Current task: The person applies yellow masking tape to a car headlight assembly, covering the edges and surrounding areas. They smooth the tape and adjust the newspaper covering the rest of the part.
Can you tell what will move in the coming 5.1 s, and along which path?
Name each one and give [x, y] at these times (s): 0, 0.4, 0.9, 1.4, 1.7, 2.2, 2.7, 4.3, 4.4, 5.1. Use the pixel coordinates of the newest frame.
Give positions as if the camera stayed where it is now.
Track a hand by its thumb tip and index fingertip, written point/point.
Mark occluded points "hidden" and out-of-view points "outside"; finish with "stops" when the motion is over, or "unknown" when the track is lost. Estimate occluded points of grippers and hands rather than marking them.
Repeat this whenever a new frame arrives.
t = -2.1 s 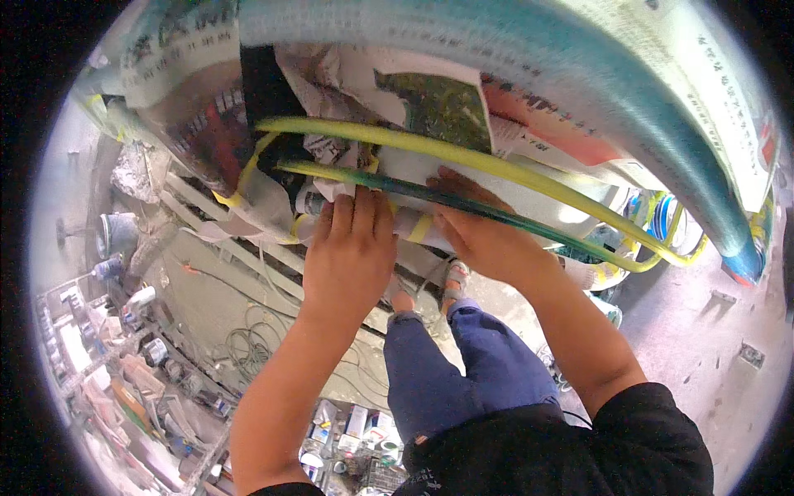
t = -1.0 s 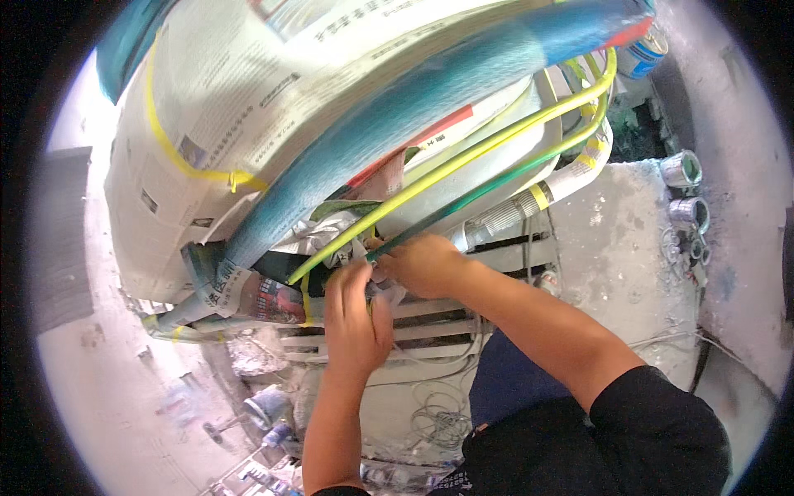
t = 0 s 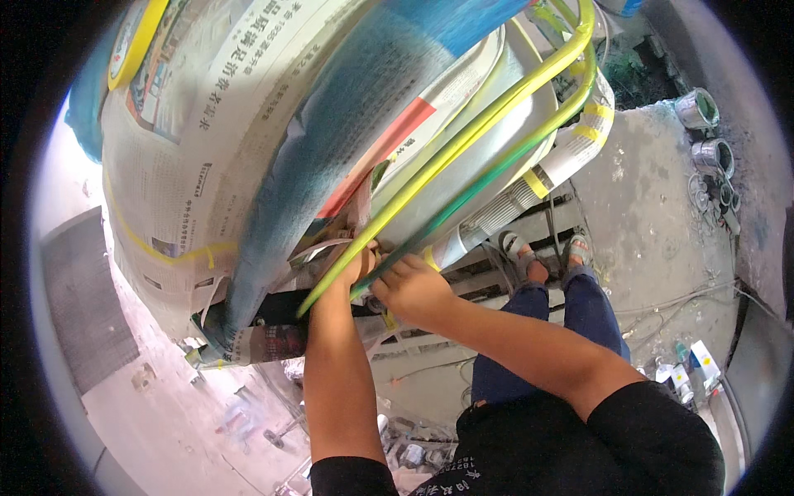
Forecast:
crumpled newspaper piece: [316, 258] [305, 264] [289, 274] stops
left hand: [368, 250]/[367, 252] [363, 248]/[355, 248] [374, 253]/[370, 265] [383, 248]/[375, 262] [377, 252]/[371, 263] [373, 256]/[367, 266] [363, 259]/[352, 261] [354, 228]/[347, 228] [352, 225]/[347, 231] [366, 251]/[360, 255]
right hand: [388, 294]/[384, 285] [381, 304]/[379, 297] [397, 304]/[387, 283] [396, 296]/[386, 262] [389, 286]/[383, 263] [391, 289]/[383, 267] [398, 314]/[379, 288] [391, 307]/[380, 289] [390, 307]/[379, 288] [397, 307]/[385, 288]

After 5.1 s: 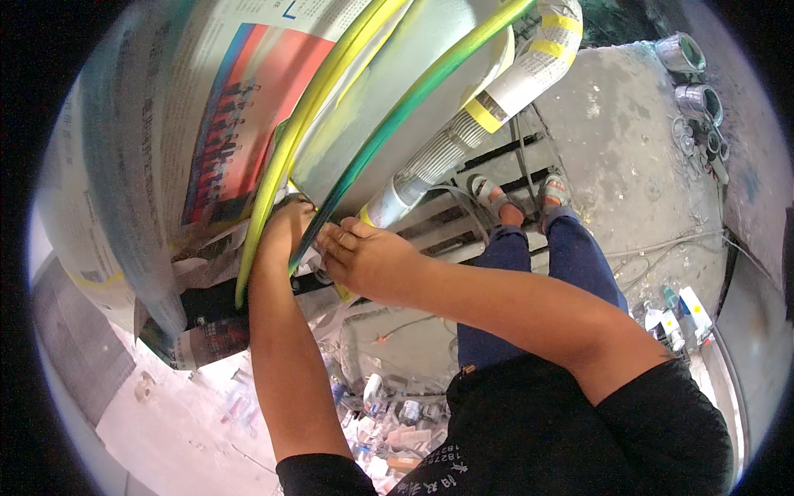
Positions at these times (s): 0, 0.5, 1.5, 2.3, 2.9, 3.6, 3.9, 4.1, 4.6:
left hand: [314, 213]/[310, 218] [310, 203]/[311, 210] [386, 187]/[338, 186] [381, 182]/[335, 185] [381, 172]/[373, 202] [413, 217]/[364, 216] [473, 240]/[439, 228] [488, 253]/[466, 238] [398, 317]/[359, 300]
right hand: [346, 273]/[331, 253] [356, 269]/[336, 249] [545, 271]/[519, 253] [576, 206]/[550, 193] [610, 162]/[585, 154] [577, 164]/[495, 177] unknown

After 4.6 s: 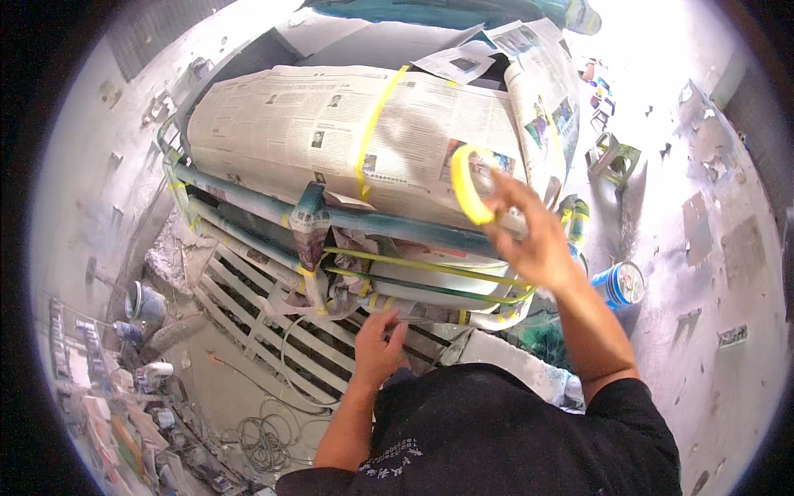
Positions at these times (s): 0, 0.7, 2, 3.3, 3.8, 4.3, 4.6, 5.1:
yellow masking tape roll: [478, 186] [447, 316] [427, 414] [380, 377] [368, 360] [359, 347] [340, 298] [326, 291]
strip of yellow tape: hidden hidden hidden [341, 315] [348, 262] [335, 260] [323, 254] [317, 255]
left hand: [404, 328]/[398, 312] [423, 335]/[422, 306] [403, 402]/[401, 399] [334, 302]/[331, 301] [333, 278]/[335, 259] [327, 279]/[333, 250] [324, 282]/[331, 252] [323, 281]/[321, 256]
right hand: [493, 229]/[493, 171] [501, 356]/[509, 329] [416, 436]/[423, 410] [341, 389]/[337, 366] [364, 388]/[365, 363] [347, 318]/[350, 287] [342, 275]/[344, 251] [324, 264]/[331, 240]

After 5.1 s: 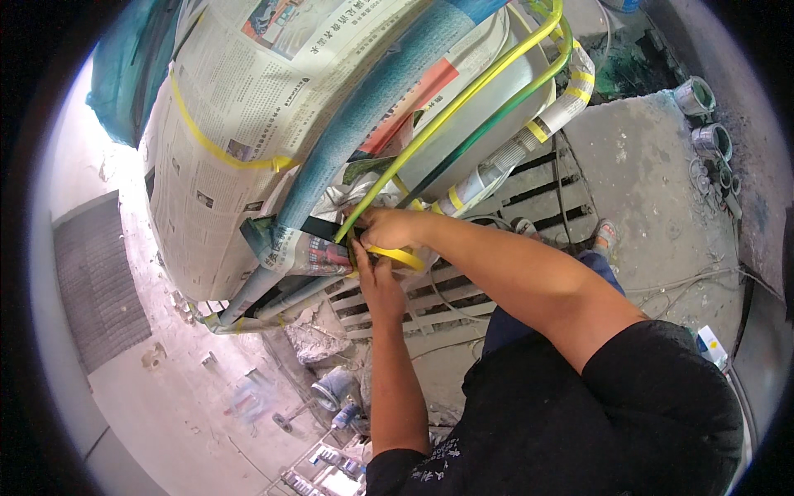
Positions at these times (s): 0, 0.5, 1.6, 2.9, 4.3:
yellow masking tape roll: [397, 258] [402, 262] [397, 260] [434, 252] [420, 205]
crumpled newspaper piece: [335, 201] [335, 201] [335, 201] [335, 201] [264, 181]
left hand: [382, 258]/[356, 239] [386, 318]/[358, 286] [368, 275]/[366, 273] [392, 270]/[381, 248] [243, 162]/[238, 159]
right hand: [364, 246]/[348, 218] [363, 246]/[352, 219] [360, 245]/[343, 219] [441, 273]/[424, 215] [419, 216]/[416, 178]

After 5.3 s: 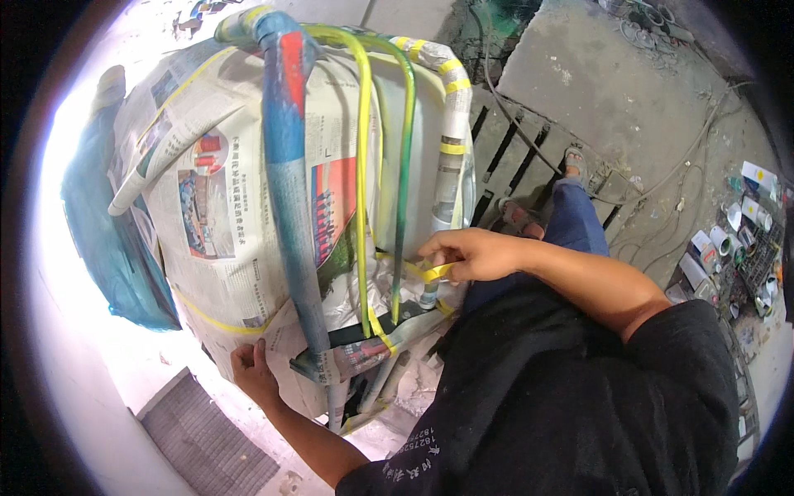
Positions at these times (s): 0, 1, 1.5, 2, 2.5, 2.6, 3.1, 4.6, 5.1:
yellow masking tape roll: [437, 272] [281, 361] [271, 353] [305, 365] [338, 298] [332, 308] [327, 312] hidden hidden
strip of yellow tape: hidden hidden hidden [277, 345] [272, 318] [270, 323] [267, 327] [267, 312] [263, 320]
crumpled newspaper piece: [285, 341] [297, 319] [299, 336] [294, 328] [298, 312] [297, 317] [292, 324] [293, 321] [284, 330]
left hand: [258, 340]/[254, 349] [272, 341]/[268, 327] [278, 343]/[272, 330] [267, 328]/[271, 326] [256, 325]/[260, 327] [256, 325]/[259, 327] [260, 326]/[259, 335] [279, 291]/[218, 286] [266, 320]/[216, 312]
right hand: [450, 279]/[421, 257] [299, 369]/[256, 354] [282, 360]/[249, 345] [282, 371]/[261, 337] [298, 303]/[296, 289] [297, 308]/[301, 300] [290, 313]/[298, 307] [377, 363]/[341, 361] [434, 318]/[399, 303]

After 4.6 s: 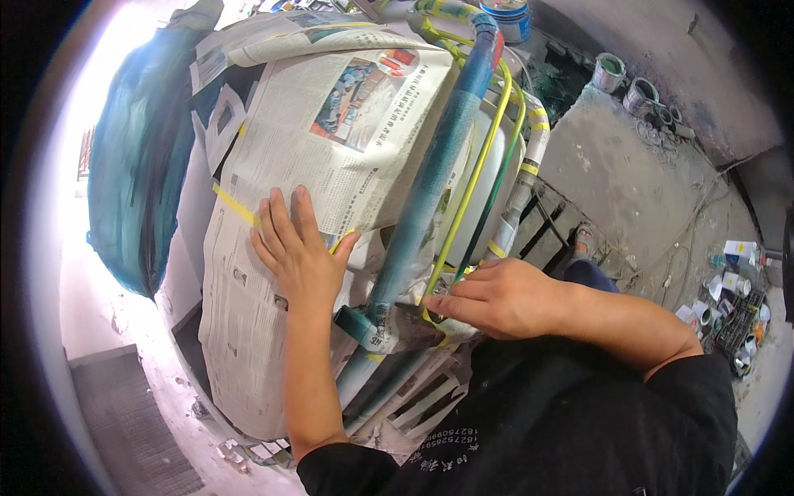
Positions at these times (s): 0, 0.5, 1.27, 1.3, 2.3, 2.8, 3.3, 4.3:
yellow masking tape roll: hidden hidden [530, 280] [530, 282] [578, 183] [611, 231] [493, 240] [468, 243]
strip of yellow tape: [340, 242] [325, 254] stops
strip of yellow tape: hidden hidden hidden hidden [504, 253] [544, 198] [445, 214] [434, 203]
crumpled newspaper piece: [360, 267] [343, 274] stops
left hand: [348, 237]/[301, 189] [312, 268]/[270, 224] [521, 299]/[508, 292] [522, 297]/[511, 293] [506, 266]/[505, 268] [556, 236]/[545, 222] [451, 235]/[444, 225] [425, 227]/[429, 219]
right hand: [468, 312]/[434, 299] [519, 283]/[494, 260] [551, 292]/[509, 255] [551, 294]/[508, 258] [596, 229]/[566, 244] [618, 215]/[588, 223] [504, 161]/[477, 170] [464, 187]/[439, 186]

